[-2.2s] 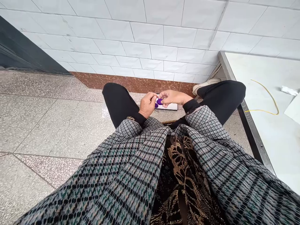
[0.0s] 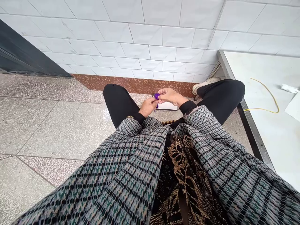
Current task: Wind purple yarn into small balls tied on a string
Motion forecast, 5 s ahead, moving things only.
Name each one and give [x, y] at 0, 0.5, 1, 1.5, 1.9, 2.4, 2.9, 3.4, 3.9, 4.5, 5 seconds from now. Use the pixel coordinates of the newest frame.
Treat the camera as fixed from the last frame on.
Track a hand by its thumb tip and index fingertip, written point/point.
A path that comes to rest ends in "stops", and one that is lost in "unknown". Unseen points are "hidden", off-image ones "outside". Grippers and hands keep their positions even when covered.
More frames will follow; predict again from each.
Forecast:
larger purple yarn ball: [157, 96] [156, 102] [158, 102] [160, 96] [157, 94] [157, 103] [160, 96] [158, 92] [156, 99] [157, 101] [159, 94]
left hand: [159, 101]/[159, 104] [155, 98]/[155, 100] [155, 99]/[156, 102] [158, 101]/[159, 104] [159, 103]/[158, 106] [154, 98]/[155, 100] [158, 100]/[158, 103] [160, 104]/[160, 107] [153, 97]/[155, 100] [155, 98]/[155, 100] [160, 104]/[160, 108]
right hand: [156, 99]/[157, 97] [156, 105]/[156, 102] [158, 105]/[158, 102] [160, 99]/[160, 95] [158, 96]/[158, 93] [158, 106]/[157, 104] [159, 101]/[159, 98] [157, 94]/[158, 93] [156, 101]/[156, 99] [158, 105]/[157, 102] [159, 96]/[160, 93]

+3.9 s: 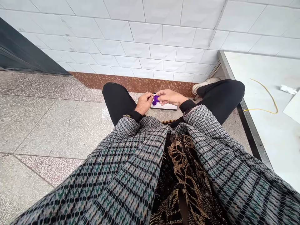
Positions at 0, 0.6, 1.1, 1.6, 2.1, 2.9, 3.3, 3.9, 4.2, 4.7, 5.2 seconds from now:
larger purple yarn ball: [156, 99] [157, 101] [159, 93] [156, 101] [157, 96] [158, 93] [156, 97] [156, 99] [159, 94] [158, 94] [158, 102]
left hand: [154, 97]/[155, 99] [155, 97]/[155, 99] [160, 104]/[160, 107] [155, 98]/[155, 99] [157, 99]/[156, 101] [159, 102]/[159, 105] [155, 99]/[156, 101] [155, 99]/[155, 101] [160, 104]/[160, 108] [158, 102]/[158, 105] [155, 99]/[156, 101]
right hand: [156, 101]/[156, 98] [158, 104]/[157, 102] [159, 96]/[160, 93] [157, 104]/[156, 102] [156, 97]/[158, 96] [158, 96]/[159, 93] [156, 99]/[157, 98] [156, 101]/[156, 98] [159, 96]/[160, 93] [158, 95]/[158, 93] [159, 105]/[157, 102]

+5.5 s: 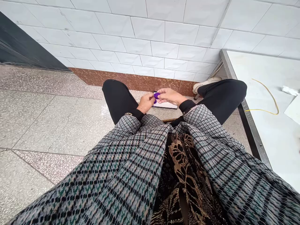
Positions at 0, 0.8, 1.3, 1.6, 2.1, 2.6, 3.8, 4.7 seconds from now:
larger purple yarn ball: [157, 96] [159, 92] [156, 100] [158, 92] [156, 98] [160, 103] [158, 87] [158, 91]
left hand: [157, 98]/[157, 100] [159, 102]/[159, 104] [155, 97]/[155, 99] [159, 102]/[160, 105] [157, 98]/[155, 102] [157, 98]/[156, 102] [156, 94]/[159, 93] [160, 101]/[159, 105]
right hand: [157, 98]/[157, 95] [158, 93]/[160, 92] [156, 103]/[156, 100] [157, 95]/[159, 93] [157, 100]/[157, 98] [160, 105]/[160, 103] [157, 87]/[158, 86] [158, 93]/[160, 90]

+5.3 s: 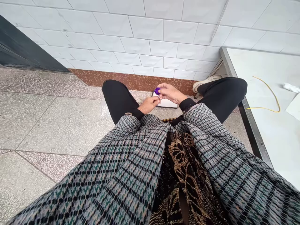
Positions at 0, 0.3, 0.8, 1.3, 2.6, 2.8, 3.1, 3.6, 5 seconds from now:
larger purple yarn ball: [157, 91] [160, 98] [158, 90] [156, 92] [156, 96] [159, 88] [161, 99] [157, 93] [156, 97]
left hand: [159, 101]/[159, 104] [158, 99]/[158, 102] [160, 102]/[160, 105] [155, 97]/[156, 100] [155, 97]/[155, 100] [161, 105]/[160, 108] [158, 100]/[158, 103] [160, 104]/[160, 108] [155, 96]/[155, 98]
right hand: [157, 92]/[158, 89] [159, 102]/[159, 99] [157, 91]/[159, 89] [156, 93]/[157, 91] [156, 97]/[157, 94] [158, 90]/[161, 87] [160, 103]/[159, 99] [158, 94]/[157, 90] [156, 99]/[157, 96]

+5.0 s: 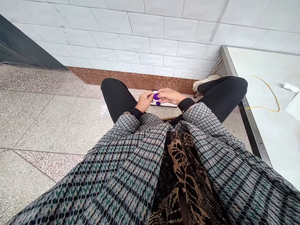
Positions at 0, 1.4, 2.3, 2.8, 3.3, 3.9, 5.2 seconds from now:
larger purple yarn ball: [156, 96] [158, 100] [158, 100] [161, 92] [158, 89] [155, 99] [157, 100]
left hand: [155, 95]/[155, 98] [156, 97]/[155, 99] [155, 96]/[155, 99] [159, 100]/[159, 103] [158, 101]/[159, 104] [153, 95]/[154, 97] [155, 95]/[154, 99]
right hand: [155, 98]/[157, 95] [158, 103]/[158, 101] [157, 102]/[158, 99] [160, 94]/[161, 90] [157, 90]/[158, 87] [156, 101]/[155, 98] [158, 102]/[158, 99]

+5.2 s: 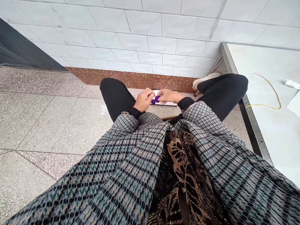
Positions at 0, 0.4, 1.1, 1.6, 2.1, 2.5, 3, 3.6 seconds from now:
larger purple yarn ball: [157, 99] [155, 90] [157, 88] [156, 100] [160, 94] [156, 100] [158, 100] [160, 95]
left hand: [155, 94]/[154, 98] [157, 98]/[157, 101] [159, 102]/[158, 105] [154, 94]/[154, 98] [158, 100]/[158, 103] [154, 96]/[155, 99] [155, 97]/[155, 100] [158, 100]/[157, 103]
right hand: [158, 101]/[158, 98] [155, 92]/[156, 89] [158, 90]/[159, 87] [157, 103]/[157, 100] [158, 97]/[160, 93] [156, 103]/[156, 100] [158, 102]/[159, 99] [159, 99]/[159, 96]

